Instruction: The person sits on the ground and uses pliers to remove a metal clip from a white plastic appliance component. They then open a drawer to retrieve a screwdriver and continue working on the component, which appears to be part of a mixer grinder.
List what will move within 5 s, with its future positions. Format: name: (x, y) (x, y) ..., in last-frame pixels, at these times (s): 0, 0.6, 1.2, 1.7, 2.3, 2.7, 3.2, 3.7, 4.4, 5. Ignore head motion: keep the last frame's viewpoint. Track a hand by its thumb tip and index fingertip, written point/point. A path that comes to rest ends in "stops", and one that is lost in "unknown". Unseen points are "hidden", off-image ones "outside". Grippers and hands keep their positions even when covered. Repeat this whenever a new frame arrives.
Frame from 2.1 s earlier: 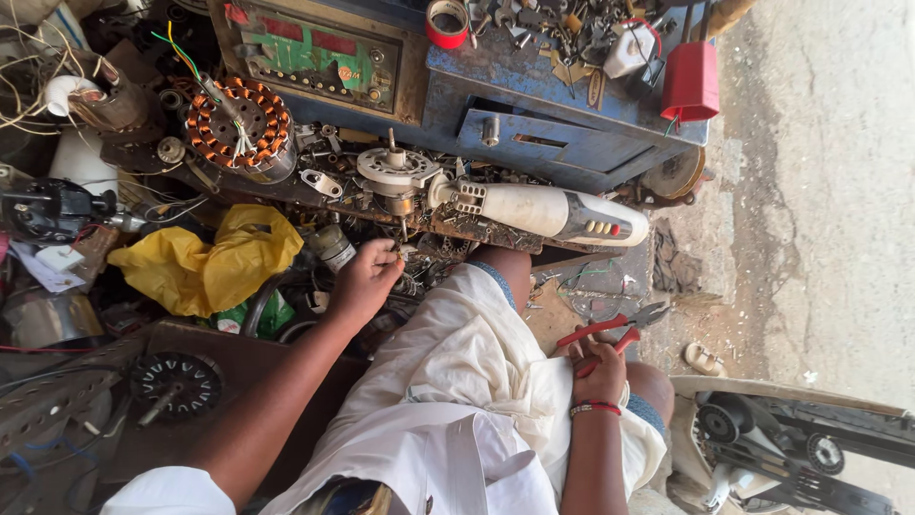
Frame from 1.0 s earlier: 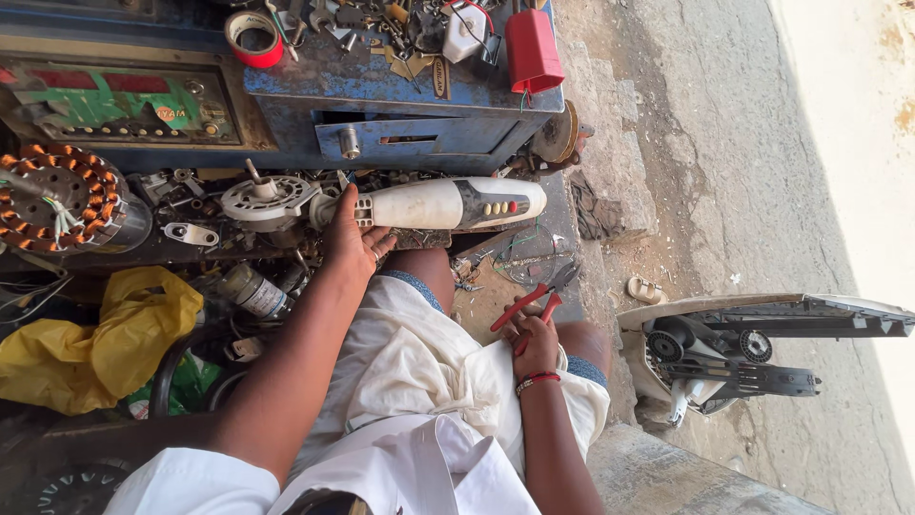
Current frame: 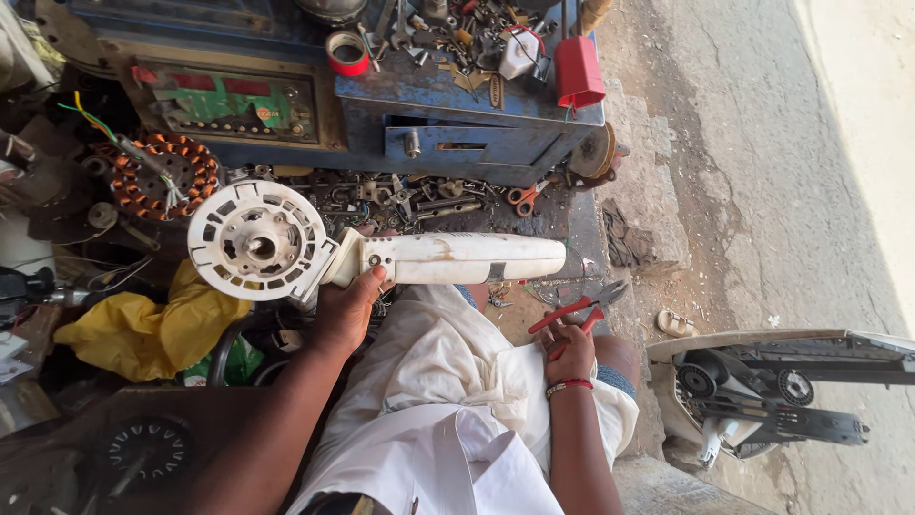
white plastic fan body with round motor housing: (400, 259) (273, 282) (240, 288) (205, 306) (215, 295) (203, 304) (198, 308) (211, 302) (227, 297) (251, 294)
red-handled pliers: (583, 309) (569, 255) (502, 221) (434, 194) (453, 213) (550, 299) (490, 229) (494, 146) hidden hidden
small blue metal cabinet door: (460, 145) (460, 145) (460, 145) (460, 145) (481, 161) (520, 210) (549, 211) stops
left hand: (380, 270)/(370, 232) (251, 304)/(234, 253) (214, 314)/(205, 263) (169, 317)/(161, 274) (163, 298)/(157, 262) (164, 314)/(153, 277) (165, 319)/(154, 284) (176, 320)/(173, 286) (190, 316)/(190, 273) (217, 312)/(212, 267)
right hand: (563, 328)/(569, 314) (560, 286)/(558, 276) (495, 259)/(500, 246) (466, 215)/(447, 196) (480, 231)/(449, 210) (577, 313)/(558, 301) (493, 274)/(490, 254) (482, 154)/(484, 153) (461, 121)/(464, 111) (452, 177)/(455, 152)

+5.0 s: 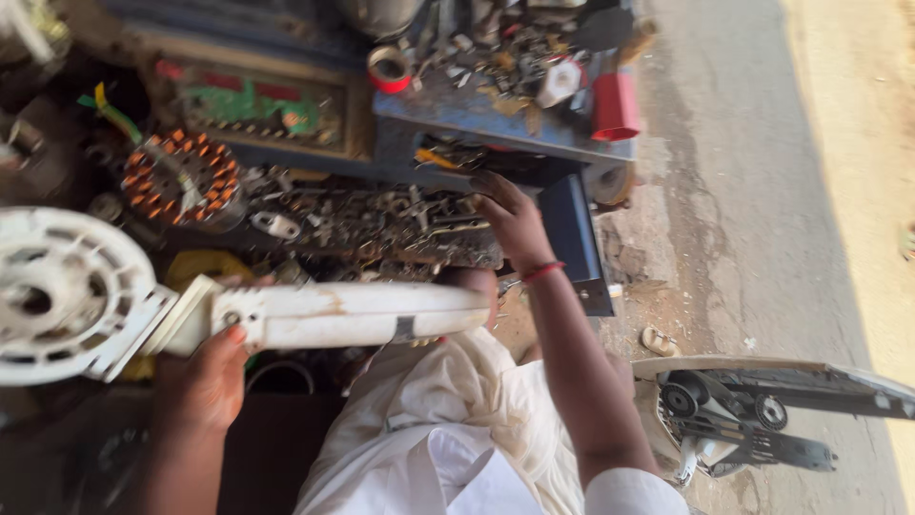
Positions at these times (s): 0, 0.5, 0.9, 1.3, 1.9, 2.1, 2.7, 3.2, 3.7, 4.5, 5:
white plastic fan body with round motor housing: (279, 316) (330, 320) (355, 302) (363, 305) (367, 306) (369, 305) (361, 295) (365, 290) stops
left hand: (238, 330)/(234, 281) (298, 341)/(307, 273) (324, 332)/(326, 255) (333, 327)/(331, 279) (260, 316)/(301, 261) (271, 310)/(302, 264) (293, 304)/(316, 266) (292, 290)/(306, 266) (301, 287)/(313, 268) (310, 291)/(316, 266) (308, 294)/(315, 266)
right hand: (476, 198)/(479, 171) (466, 384)/(440, 290) (471, 373)/(453, 284) (469, 370)/(457, 285) (458, 347)/(472, 283) (457, 350)/(471, 284) (471, 359)/(454, 280) (473, 344)/(446, 283) (474, 337)/(450, 276) (475, 332)/(452, 267) (474, 332)/(452, 263)

